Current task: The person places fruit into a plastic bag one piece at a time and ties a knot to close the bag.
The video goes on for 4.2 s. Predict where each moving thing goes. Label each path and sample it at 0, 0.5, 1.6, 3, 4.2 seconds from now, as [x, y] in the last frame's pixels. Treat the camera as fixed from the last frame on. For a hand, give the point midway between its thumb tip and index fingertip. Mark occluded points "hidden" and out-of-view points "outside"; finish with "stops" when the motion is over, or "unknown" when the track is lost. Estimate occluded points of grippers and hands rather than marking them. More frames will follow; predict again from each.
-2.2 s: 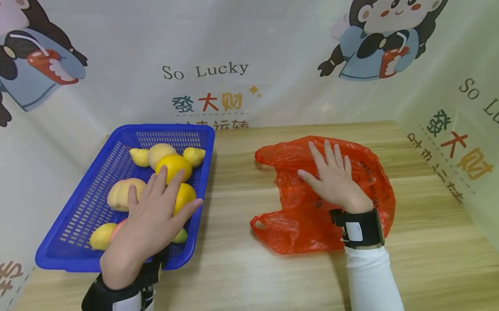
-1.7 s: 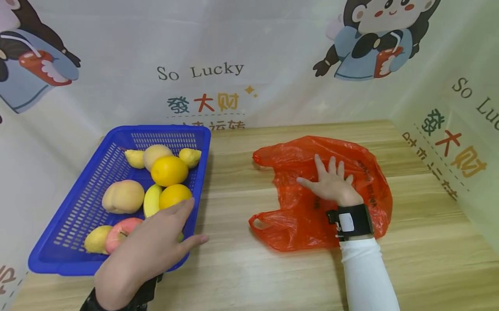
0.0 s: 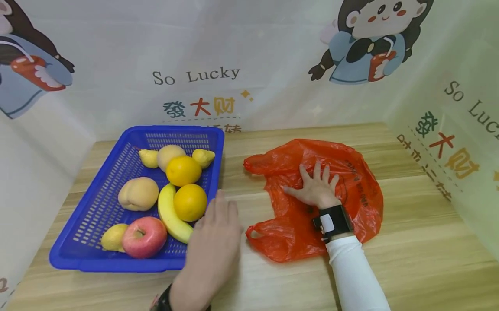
red plastic bag: [318, 199] [319, 197] [309, 195] [309, 185] [296, 186]
left hand: [231, 210] [268, 202] [282, 202] [266, 215] [189, 180]
right hand: [286, 173] [285, 175] [298, 167] unknown

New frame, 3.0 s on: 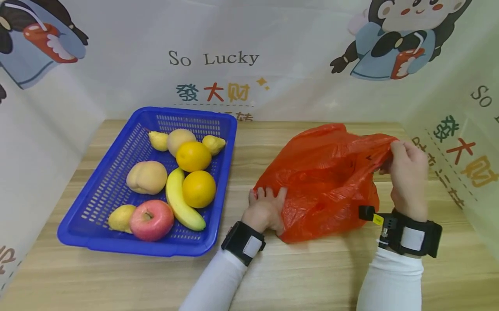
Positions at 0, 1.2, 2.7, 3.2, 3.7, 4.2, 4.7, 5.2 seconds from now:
red plastic bag: [322, 182] [312, 182] [314, 183] [314, 184] [313, 184] [313, 184] [314, 183] [309, 185]
orange: [193, 156] [193, 156] [198, 156] [199, 153] [215, 148] [259, 153] [306, 176] [316, 184]
left hand: [274, 208] [204, 168] [199, 155] [200, 151] [217, 147] [255, 154] [298, 176] [310, 182]

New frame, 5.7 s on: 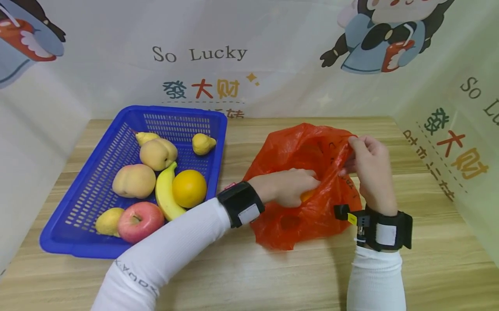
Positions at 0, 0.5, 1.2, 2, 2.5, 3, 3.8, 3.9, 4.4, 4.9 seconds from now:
red plastic bag: [301, 184] [307, 189] [308, 193] [307, 195] [306, 195] [311, 194] stops
orange: [305, 193] [300, 212] [303, 206] [268, 226] [253, 227] [257, 224] [265, 218] stops
orange: [189, 188] [189, 188] [189, 188] [189, 188] [189, 188] [189, 188] [189, 188] [189, 187] [189, 184] [197, 166]
left hand: [301, 198] [299, 208] [290, 200] [271, 205] [239, 214] unknown
right hand: [335, 144] [344, 143] [338, 151] [332, 140] [330, 144] [344, 149] [350, 148] [349, 148] [347, 146] [347, 144]

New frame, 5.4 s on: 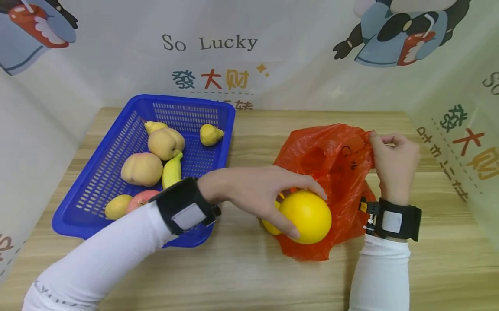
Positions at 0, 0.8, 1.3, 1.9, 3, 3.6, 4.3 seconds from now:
red plastic bag: [326, 186] [323, 185] [319, 179] stops
orange: [305, 217] [305, 169] [316, 164] [312, 171] [306, 173] stops
left hand: [300, 211] [303, 166] [313, 160] [307, 173] [300, 173] [300, 168] [201, 112]
right hand: [357, 139] [353, 137] [345, 135] stops

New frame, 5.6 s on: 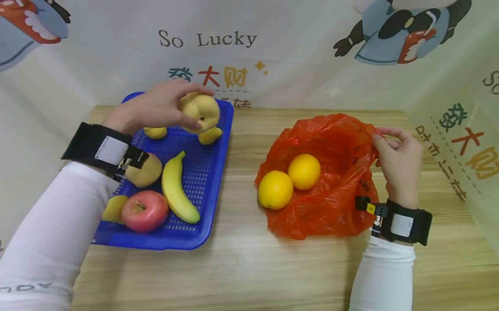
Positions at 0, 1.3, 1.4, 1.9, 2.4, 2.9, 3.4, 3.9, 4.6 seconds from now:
pale peach: [199, 112] [308, 148] [314, 155] [328, 178] [323, 186] [319, 194] [313, 204] [305, 207] [305, 207]
left hand: [205, 116] [305, 152] [309, 158] [321, 181] [317, 191] [315, 199] [311, 206] [304, 194] [200, 122]

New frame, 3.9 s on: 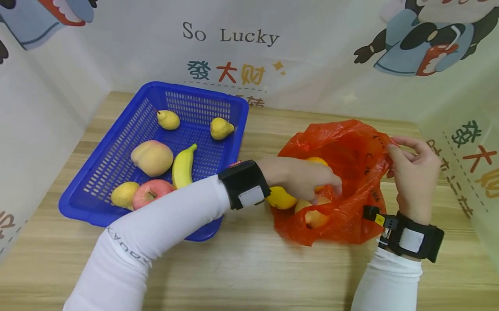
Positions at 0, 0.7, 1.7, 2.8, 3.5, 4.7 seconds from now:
pale peach: [152, 158] [152, 158] [154, 159] [154, 161] [174, 136] [289, 142]
left hand: [317, 196] [220, 117] [168, 158] [168, 160] [188, 135] [290, 145]

